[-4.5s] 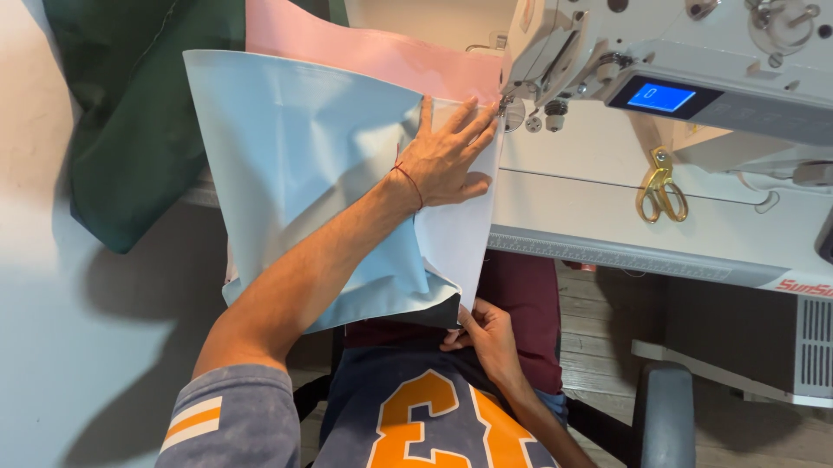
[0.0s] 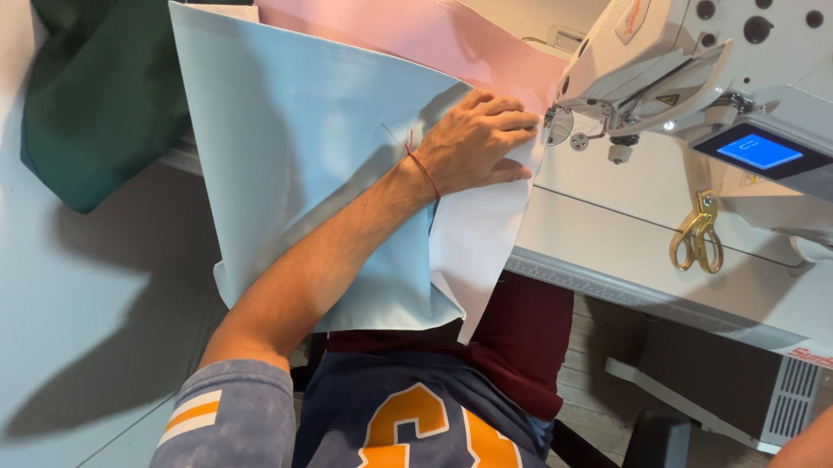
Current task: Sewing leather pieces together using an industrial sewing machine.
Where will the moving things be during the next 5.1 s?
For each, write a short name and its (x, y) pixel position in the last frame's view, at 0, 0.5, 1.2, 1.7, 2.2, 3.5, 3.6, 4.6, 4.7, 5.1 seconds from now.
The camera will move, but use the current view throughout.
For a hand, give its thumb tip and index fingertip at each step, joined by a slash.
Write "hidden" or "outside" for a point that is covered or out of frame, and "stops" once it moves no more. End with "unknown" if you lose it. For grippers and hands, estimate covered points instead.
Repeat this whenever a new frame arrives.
light blue, white and pink leather bag panels: (371, 162) (372, 138) stops
left hand: (525, 179)/(520, 143) (556, 161)/(546, 145) (505, 248)/(512, 235) (507, 232)/(518, 217) (579, 116)/(564, 110) (548, 139)/(541, 136) (537, 146)/(527, 146) (545, 120)/(535, 112) (562, 127)/(541, 116) (550, 121)/(540, 115)

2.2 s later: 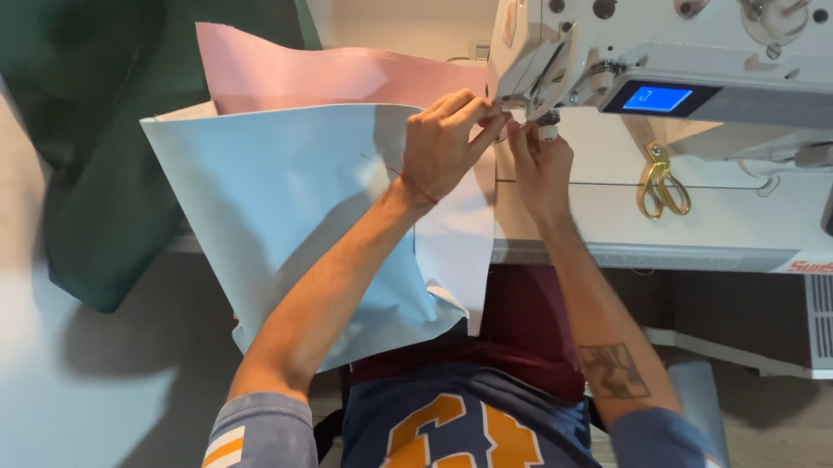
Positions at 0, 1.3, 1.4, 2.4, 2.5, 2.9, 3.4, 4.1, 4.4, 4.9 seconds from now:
left hand: (503, 122)/(489, 120) (484, 148)/(479, 147) (476, 157)/(469, 160) (476, 133)/(466, 129) (497, 134)/(477, 130) (486, 131)/(477, 129) (489, 119)/(476, 118) (500, 119)/(488, 117) (499, 110)/(484, 109) (499, 114)/(488, 106)
right hand: (511, 128)/(513, 151) (479, 206)/(489, 206) (491, 201)/(496, 181) (507, 170)/(508, 169) (505, 170)/(504, 170) (507, 124)/(514, 125) (517, 127)/(525, 128) (522, 113)/(532, 114) stops

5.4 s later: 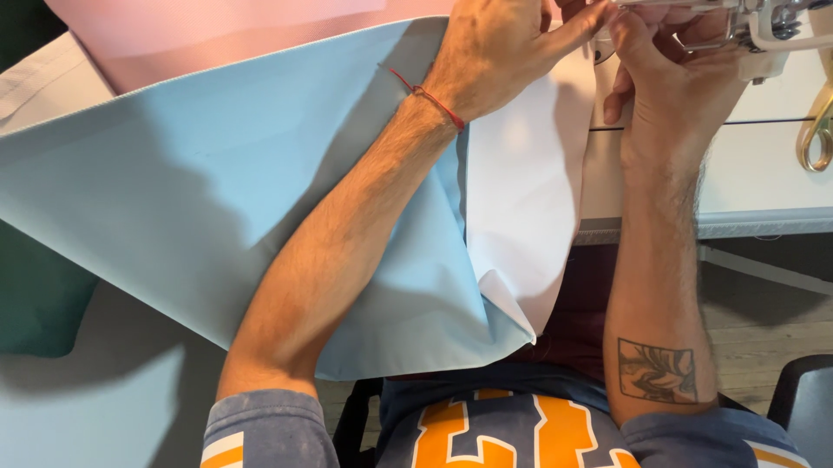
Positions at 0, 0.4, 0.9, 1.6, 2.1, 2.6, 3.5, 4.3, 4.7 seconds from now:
left hand: (602, 15)/(569, 33) (599, 9)/(578, 10) (574, 129)/(577, 122) (572, 63)/(563, 54) (555, 31)/(544, 28) (558, 37)/(547, 34) (566, 48)/(560, 47) (574, 49)/(556, 42) (565, 43)/(553, 38)
right hand: (626, 19)/(644, 26) (632, 27)/(668, 14) (578, 112)/(597, 95) (589, 89)/(602, 80) (590, 74)/(601, 65) (590, 79)/(602, 68) (600, 75)/(616, 54) (592, 61)/(604, 42) (604, 67)/(615, 54)

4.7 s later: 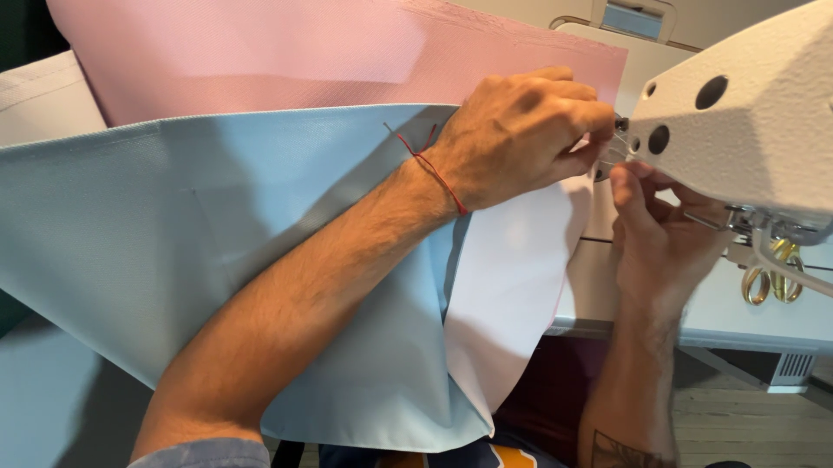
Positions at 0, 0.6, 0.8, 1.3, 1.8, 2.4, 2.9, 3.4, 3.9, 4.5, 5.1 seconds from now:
light blue, white and pink leather bag panels: (319, 211) (319, 211) (319, 211) (319, 211) (319, 211) (319, 211) (319, 211) (319, 211) (319, 211) (364, 195) (366, 191)
left hand: (595, 152)/(585, 144) (592, 135)/(581, 134) (594, 135)/(586, 127) (594, 140)/(590, 127) (595, 135)/(600, 118) (609, 159)/(589, 140) (598, 155)/(586, 145) (564, 180)/(566, 180) (579, 201)/(575, 192) (595, 145)/(604, 132) (591, 137)/(586, 130)
right hand: (622, 176)/(634, 166) (623, 182)/(636, 200) (622, 180)/(635, 199) (628, 183)/(642, 201) (623, 174)/(638, 183) (628, 165)/(652, 151) (623, 170)/(650, 153) (596, 217)/(602, 211) (587, 199)/(594, 165) (611, 182)/(617, 186) (595, 184)/(625, 175)

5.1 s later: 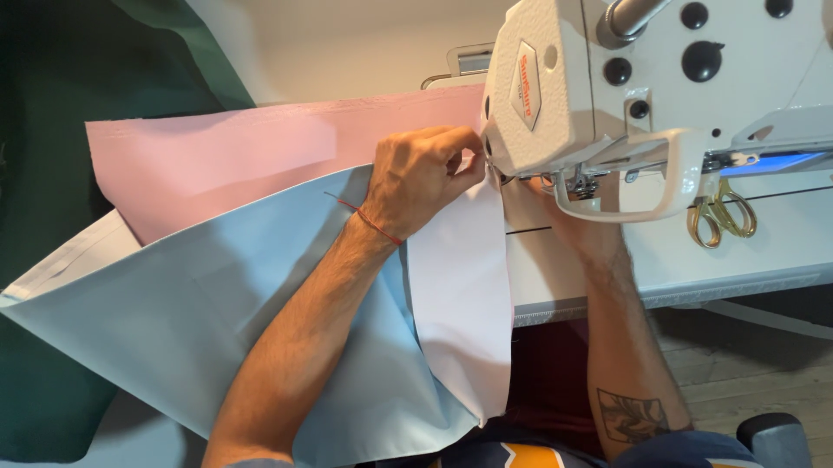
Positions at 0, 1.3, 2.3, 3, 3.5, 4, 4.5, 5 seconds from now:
light blue, white and pink leather bag panels: (312, 257) (313, 267) (337, 292) (334, 292) (336, 285) (330, 284) (329, 278) (337, 290)
left hand: (481, 158)/(475, 154) (475, 145)/(463, 145) (509, 252)/(502, 203) (504, 265)/(500, 203) (498, 261)/(502, 205) (499, 261)/(502, 197) (499, 258)/(504, 187) (504, 259)/(507, 190)
right hand: (521, 187)/(543, 172) (514, 228)/(499, 187) (504, 353)/(493, 341) (494, 360)/(485, 361) (499, 332)/(496, 339) (496, 329)/(487, 332) (498, 328)/(491, 335) (776, 247)/(816, 228)

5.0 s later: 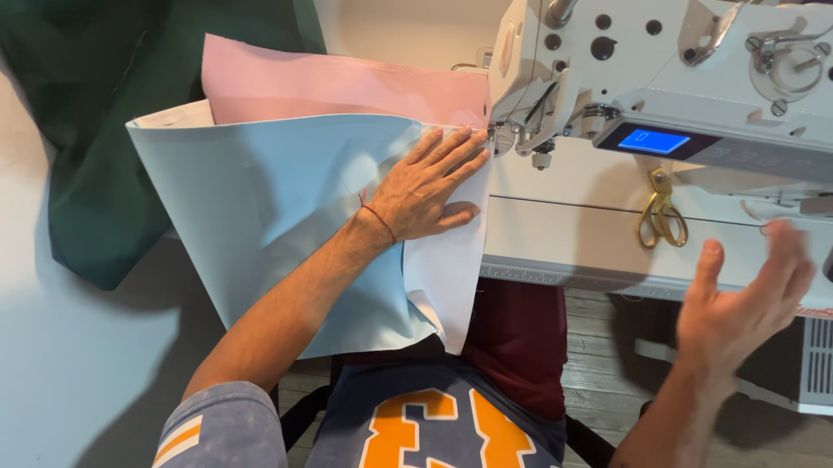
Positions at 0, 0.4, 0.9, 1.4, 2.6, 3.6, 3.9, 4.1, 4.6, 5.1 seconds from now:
light blue, white and pink leather bag panels: (332, 199) (327, 201) (324, 202) (325, 199) (329, 197) (323, 178) (333, 202) (332, 202) (324, 200) (313, 219)
left hand: (472, 211)/(485, 150) (470, 214)/(478, 150) (468, 217)/(477, 155) (467, 216)/(478, 154) (470, 215)/(481, 151) (459, 389)/(456, 337) (427, 358)/(435, 345) (420, 353)/(420, 347) (348, 333)/(384, 317) (286, 363)/(301, 337)
right hand: (695, 247)/(730, 237) (688, 240)/(717, 217) (682, 243)/(717, 216) (680, 242)/(716, 212) (443, 322)/(437, 312) (464, 324)/(445, 326) (468, 334)/(442, 330) (449, 341)/(440, 343) (449, 334)/(443, 318) (442, 339)/(431, 317)

